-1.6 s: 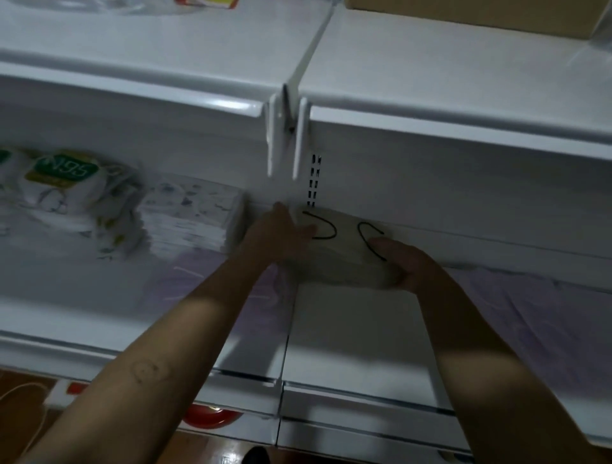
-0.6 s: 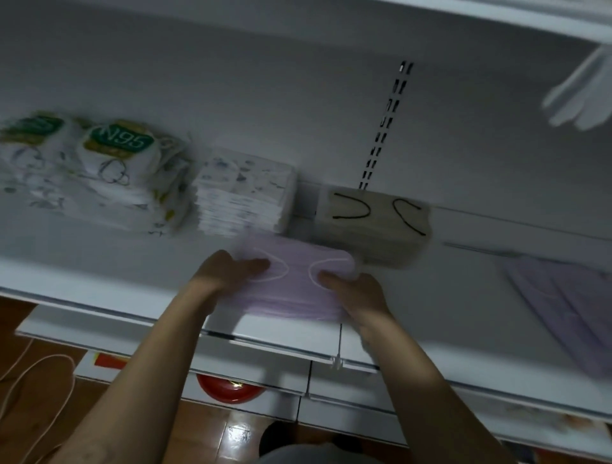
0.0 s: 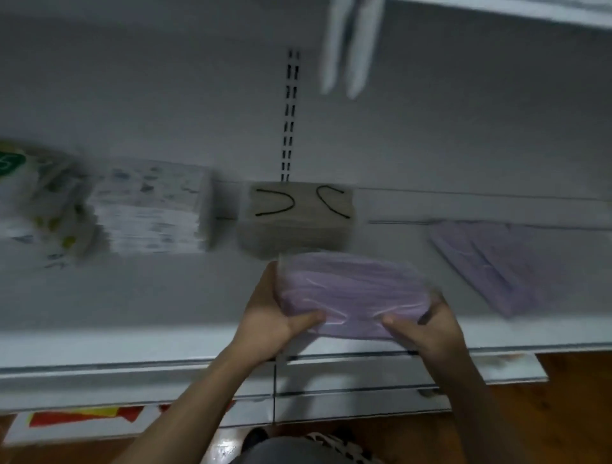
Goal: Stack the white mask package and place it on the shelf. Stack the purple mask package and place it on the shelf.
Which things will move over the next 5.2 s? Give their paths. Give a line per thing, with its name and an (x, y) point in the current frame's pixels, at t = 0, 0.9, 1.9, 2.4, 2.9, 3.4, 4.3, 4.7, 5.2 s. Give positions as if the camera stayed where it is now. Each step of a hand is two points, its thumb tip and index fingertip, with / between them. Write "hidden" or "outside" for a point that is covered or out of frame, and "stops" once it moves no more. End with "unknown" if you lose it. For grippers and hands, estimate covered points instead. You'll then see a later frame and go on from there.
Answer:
stack of purple masks: (354, 295) (442, 253) (425, 231) (419, 252) stops
loose bunch of purple mask packets: (497, 265) (497, 265) (497, 265) (497, 265) (463, 265) (478, 270) (480, 260) (499, 258) (489, 265)
left hand: (323, 317)/(298, 272) (426, 255)/(395, 251) (439, 246)/(410, 234) (468, 301)/(435, 276) (532, 261)/(539, 260) (567, 253)/(554, 256) (575, 275)/(575, 247) (588, 269)/(564, 252) (581, 265)/(564, 251)
right hand: (383, 320)/(394, 287) (477, 249)/(463, 249) (456, 224)/(453, 236) (470, 239)/(478, 233) (536, 255)/(537, 249) (548, 274)/(566, 255) (611, 275)/(603, 265) outside outside

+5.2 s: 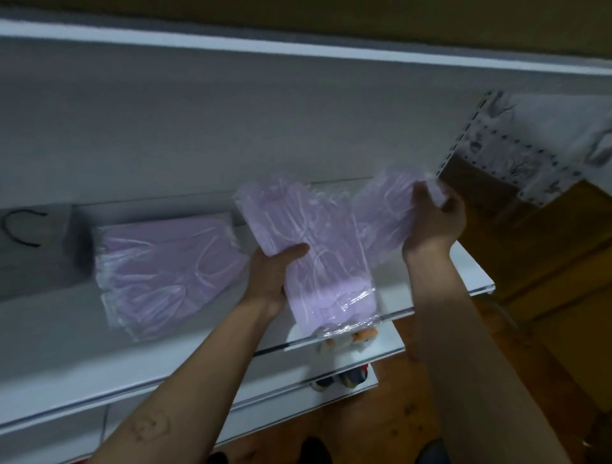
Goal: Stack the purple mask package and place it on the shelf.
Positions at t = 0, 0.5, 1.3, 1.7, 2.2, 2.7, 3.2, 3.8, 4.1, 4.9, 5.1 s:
stack of purple masks: (170, 272) (170, 272) (170, 272) (170, 272) (170, 272) (170, 272) (170, 272) (170, 272) (170, 272) (176, 249) (177, 252)
loose bunch of purple mask packets: (320, 254) (375, 227) (360, 246) (364, 238) (373, 205) (355, 230) (303, 261) (172, 387) (126, 373) (160, 330) (159, 324)
single purple mask packet: hidden hidden hidden (225, 350) (225, 350) (225, 350) (181, 361) (158, 399) (108, 390) hidden hidden
left hand: (308, 253)/(302, 239) (377, 210)/(359, 209) (358, 261)/(347, 245) (359, 246)/(327, 224) (369, 218)/(334, 196) (366, 233)/(329, 217) (224, 337)/(210, 325) (152, 385)/(150, 379) (127, 364)/(105, 357) (154, 322)/(152, 326) (155, 319)/(156, 320)
right hand: (415, 184)/(431, 183) (387, 199)/(402, 186) (359, 266)/(375, 233) (355, 259)/(370, 227) (361, 228)/(380, 197) (344, 244)/(360, 225) (309, 283)/(308, 258) (167, 381)/(157, 354) (127, 370)/(117, 326) (163, 244)/(170, 208) (150, 252)/(178, 226)

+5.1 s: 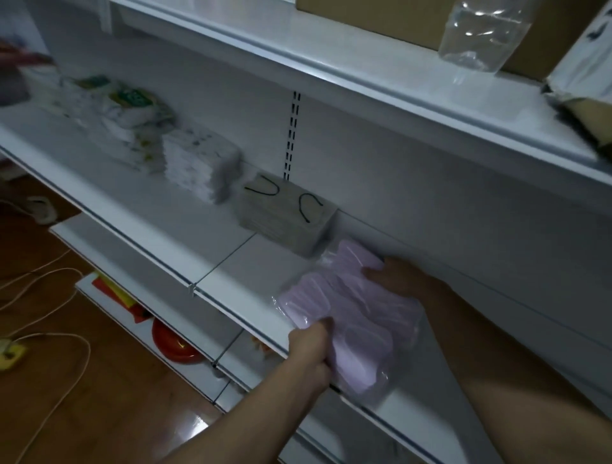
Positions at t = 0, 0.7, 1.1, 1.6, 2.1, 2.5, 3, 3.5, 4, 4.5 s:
stack of purple masks: (368, 282) (374, 299) (369, 324) (398, 345) (446, 296) (429, 316) (420, 316) (423, 314) (427, 307) (419, 314)
loose bunch of purple mask packets: (337, 330) (342, 332) (355, 335) hidden hidden hidden hidden hidden hidden hidden
left hand: (336, 324)/(332, 323) (336, 322)/(337, 321) (356, 313)/(345, 310) (402, 338)/(390, 316) (423, 333)/(422, 268) (422, 356)/(414, 281) (411, 328)/(405, 289) (421, 345)/(401, 284) (425, 339)/(402, 281) (413, 343)/(408, 271)
right hand: (359, 271)/(382, 264) (358, 280)/(371, 281) (366, 301)/(371, 292) (405, 347)/(427, 328) (418, 338)/(460, 304) (399, 354)/(421, 333) (406, 340)/(445, 306) (403, 345)/(427, 322) (404, 337)/(434, 314) (404, 339)/(430, 309)

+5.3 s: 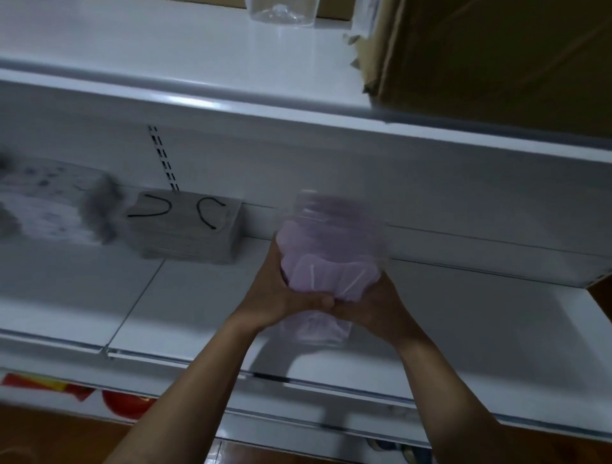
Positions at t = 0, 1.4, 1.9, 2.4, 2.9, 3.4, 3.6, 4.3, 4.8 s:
stack of purple masks: (328, 266) (300, 278) (304, 268) (316, 256) (315, 249) (320, 250) stops
left hand: (331, 302)/(301, 253) (301, 262)/(308, 264) (309, 257)/(304, 266) (249, 262)/(251, 270) (279, 229)/(275, 242) (288, 245)/(257, 233) (292, 249)/(277, 232) (306, 265)/(267, 223) (307, 271)/(270, 235)
right hand: (324, 301)/(337, 268) (334, 293)/(344, 263) (319, 270)/(339, 267) (339, 248)/(346, 253) (336, 218)/(343, 240) (367, 241)/(388, 243) (354, 249)/(373, 243) (357, 249)/(385, 241) (355, 249)/(370, 244)

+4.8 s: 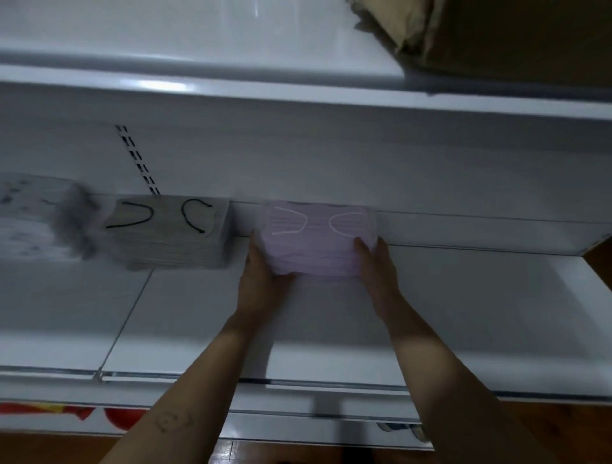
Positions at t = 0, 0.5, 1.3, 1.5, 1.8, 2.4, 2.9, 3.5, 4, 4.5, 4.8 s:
left hand: (306, 267)/(263, 233) (300, 278)/(241, 228) (289, 272)/(242, 222) (281, 267)/(242, 225) (279, 254)/(239, 225) (264, 219)/(261, 228) (263, 225)/(241, 227) (268, 246)/(251, 248) (239, 294)/(227, 271) (179, 307)/(162, 287) (153, 325)/(123, 306)
right hand: (353, 239)/(368, 232) (345, 249)/(375, 235) (327, 276)/(374, 229) (331, 269)/(373, 230) (341, 255)/(378, 230) (343, 230)/(348, 237) (350, 225)/(365, 231) (358, 238)/(377, 230) (293, 289)/(312, 241) (222, 301)/(229, 242) (204, 306)/(204, 243)

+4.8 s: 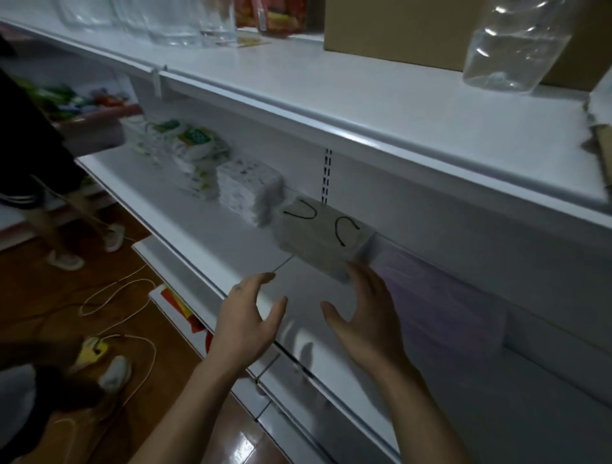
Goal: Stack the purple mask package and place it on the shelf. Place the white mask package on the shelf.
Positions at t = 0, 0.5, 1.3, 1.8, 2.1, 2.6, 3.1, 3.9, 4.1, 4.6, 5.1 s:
white mask stack with black ear loops: (137, 134) (137, 134) (137, 134) (137, 134) (137, 134) (137, 134) (137, 134) (144, 135) (143, 135) (128, 124) (140, 138)
left hand: (285, 293)/(274, 269) (242, 301)/(229, 278) (109, 237)/(109, 226) (117, 185)/(117, 178) (117, 169)/(116, 163) (107, 151)/(110, 148) (108, 117)/(109, 119) (134, 124)/(139, 133) (131, 124)/(142, 136) (104, 122)/(124, 115) (119, 140)/(137, 125)
right hand: (323, 301)/(346, 255) (283, 301)/(299, 259) (134, 236)/(150, 213) (128, 186)/(140, 171) (122, 173)/(133, 162) (105, 159)/(126, 152) (123, 131)/(147, 143) (145, 129)/(155, 140) (144, 132)/(151, 139) (130, 140)/(145, 129) (136, 151)/(158, 137)

